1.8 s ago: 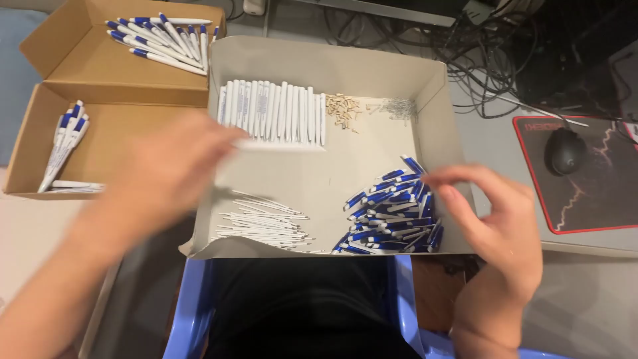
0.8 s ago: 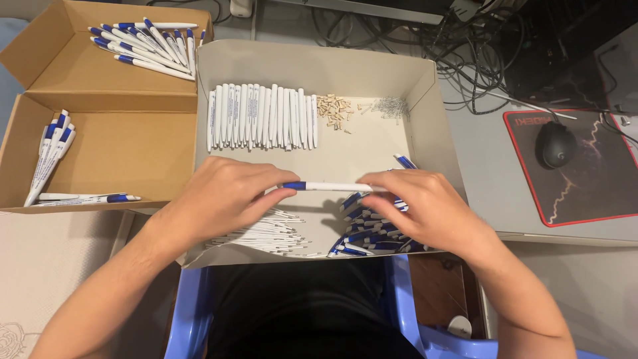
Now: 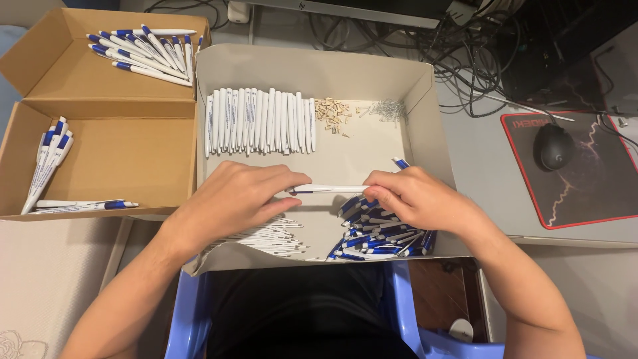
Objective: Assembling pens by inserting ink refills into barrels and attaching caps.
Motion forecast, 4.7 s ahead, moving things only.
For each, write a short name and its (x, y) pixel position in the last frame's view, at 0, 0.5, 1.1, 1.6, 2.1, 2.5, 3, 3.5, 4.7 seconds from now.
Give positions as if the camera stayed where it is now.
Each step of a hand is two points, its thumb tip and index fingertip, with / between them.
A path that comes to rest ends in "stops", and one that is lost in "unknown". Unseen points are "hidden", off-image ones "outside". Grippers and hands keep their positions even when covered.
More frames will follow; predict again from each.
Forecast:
blue pen cap with white clip: (301, 189) (303, 190) (302, 187) (307, 195) (309, 199) (313, 197) (313, 193) (311, 184) (311, 177)
left hand: (298, 201)/(309, 184) (301, 200)/(317, 184) (300, 196)/(301, 191) (305, 209)/(319, 185) (308, 206)/(317, 193) (304, 200)/(322, 184) (310, 201)/(310, 196) (305, 191)/(308, 189) (314, 197)/(322, 173)
right hand: (371, 186)/(372, 202) (370, 184)/(379, 204) (369, 179)/(372, 200) (367, 186)/(360, 197) (372, 190)/(368, 205) (373, 188)/(371, 205) (374, 189)/(364, 201) (360, 185)/(351, 186) (357, 179)/(361, 190)

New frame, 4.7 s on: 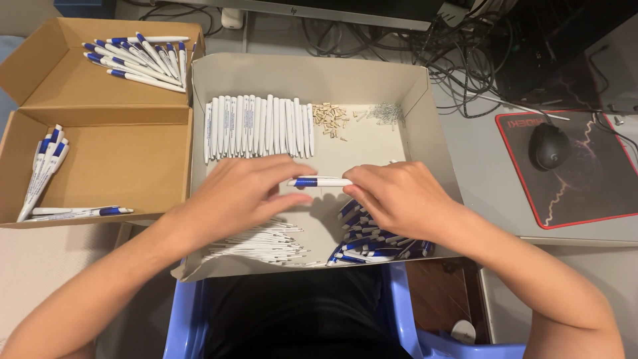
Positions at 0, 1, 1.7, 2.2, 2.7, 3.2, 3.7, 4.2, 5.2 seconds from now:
blue pen cap with white clip: (305, 182) (291, 187) (294, 190) (295, 189) stops
left hand: (308, 201)/(316, 178) (287, 193)/(297, 182) (293, 197)/(301, 186) (293, 198)/(301, 185) (292, 196)/(302, 183) (291, 196)/(301, 181) (292, 196)/(302, 182) (292, 197)/(303, 183) (295, 200)/(304, 182)
right hand: (351, 182)/(356, 193) (365, 177)/(360, 192) (366, 183)/(354, 187) (363, 182)/(359, 181) (362, 187)/(357, 179) (362, 191)/(353, 183) (361, 183)/(357, 192) (361, 186)/(356, 188) (363, 186)/(354, 185)

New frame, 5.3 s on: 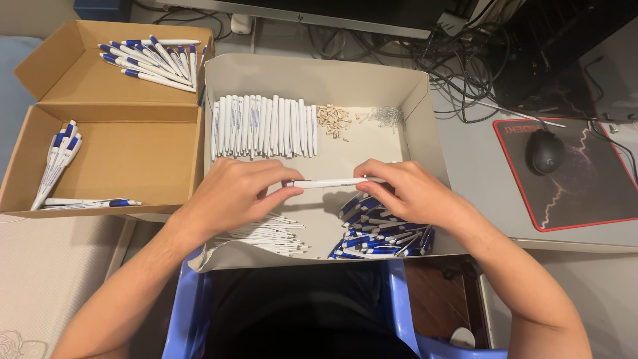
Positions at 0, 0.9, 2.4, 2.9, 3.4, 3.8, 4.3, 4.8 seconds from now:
white pen barrel: (352, 182) (354, 181) (382, 148) (381, 145) (378, 149) (374, 153) (374, 152) (381, 145)
blue pen cap with white clip: (303, 183) (304, 184) (300, 164) hidden hidden hidden hidden hidden
small beige plastic pen insert: hidden hidden (352, 129) (351, 125) (344, 134) (338, 140) (327, 120) (327, 108)
left hand: (297, 189)/(304, 180) (287, 176)/(279, 194) (288, 169)/(294, 160) (367, 215)/(368, 209) (361, 213)/(367, 200) (323, 141)/(330, 127) (320, 122)/(322, 118) (322, 107)/(319, 111)
right hand: (364, 183)/(354, 182) (365, 183)/(355, 179) (392, 156)/(381, 160) (392, 153)/(381, 156) (387, 155)/(375, 157) (384, 158)/(372, 161) (382, 161)/(381, 164) (386, 152)/(383, 156)

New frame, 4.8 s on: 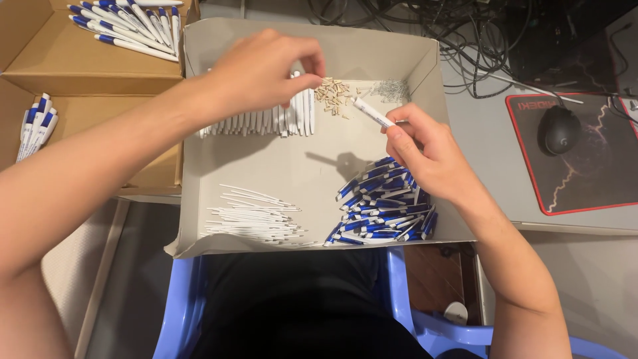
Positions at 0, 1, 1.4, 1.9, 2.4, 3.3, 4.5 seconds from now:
white pen barrel: (385, 122) (377, 127) (375, 130) (373, 129) (388, 120) (407, 81) (306, 83)
thin white ink refill: hidden (333, 119) (335, 117) (297, 108) (280, 120) (269, 161) hidden
left hand: (319, 78)/(317, 83) (328, 123)/(323, 117) (318, 112)/(315, 118) (258, 97)/(255, 104) (234, 120)/(236, 116) (241, 145)/(230, 162) (229, 187)/(230, 203)
right hand: (391, 130)/(387, 135) (383, 129)/(376, 130) (382, 135)/(378, 135) (385, 137)/(379, 138) (399, 124)/(402, 149) (406, 106)/(416, 111) (330, 91)/(345, 103)

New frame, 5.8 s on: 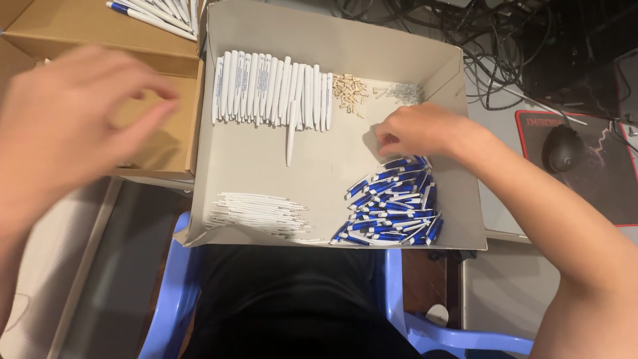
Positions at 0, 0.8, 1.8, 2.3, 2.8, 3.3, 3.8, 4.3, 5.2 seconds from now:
white pen barrel: (291, 133) (293, 136) (292, 99) (291, 97) (291, 97) hidden hidden hidden hidden
white pen with blue cap: (36, 115) (36, 115) (36, 115) (36, 115) (36, 115) (41, 116) (86, 63) (294, 81) (354, 157)
left hand: (169, 93)/(167, 98) (296, 133)/(276, 131) (291, 89)/(278, 89) (296, 70)/(273, 69) (50, 26)/(29, 19) (73, 106)/(54, 98) (73, 46)/(57, 3) (239, 100)/(210, 66) (312, 160)/(314, 153)
right hand: (383, 156)/(394, 152) (396, 163)/(397, 152) (415, 129)/(414, 136) (405, 119)/(390, 120) (397, 123)/(398, 133) (397, 127)/(390, 128) (442, 88)/(429, 83) (397, 90)/(387, 91) (371, 153)/(376, 174)

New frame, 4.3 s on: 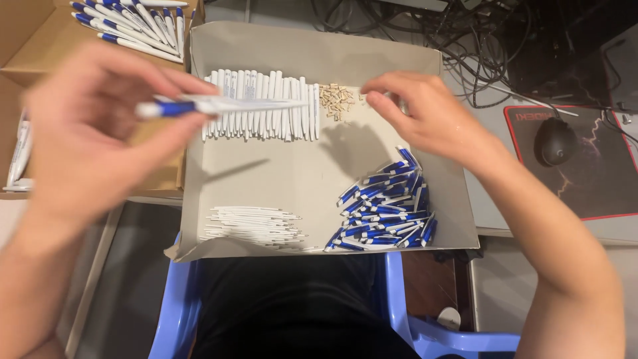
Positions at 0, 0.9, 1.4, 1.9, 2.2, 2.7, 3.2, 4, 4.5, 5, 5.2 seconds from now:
white pen with blue cap: (227, 106) (331, 165) (340, 147) (308, 135) (295, 141) (290, 144) (345, 143) (332, 156) stops
left hand: (209, 120)/(176, 91) (292, 170)/(296, 163) (304, 169)/(306, 139) (457, 192)/(459, 195) (479, 177)/(474, 185) (524, 209)/(508, 216) (399, 184)/(391, 181) (283, 159)/(297, 152) stops
right hand: (372, 97)/(364, 99) (354, 159)/(362, 180) (359, 148)/(362, 167) (331, 131)/(339, 150) (319, 137)/(329, 155) (317, 139)/(324, 158) (385, 197)/(371, 183) (356, 152)/(353, 164) (358, 152)/(355, 162) (358, 154)/(353, 160) (359, 156)/(352, 157)

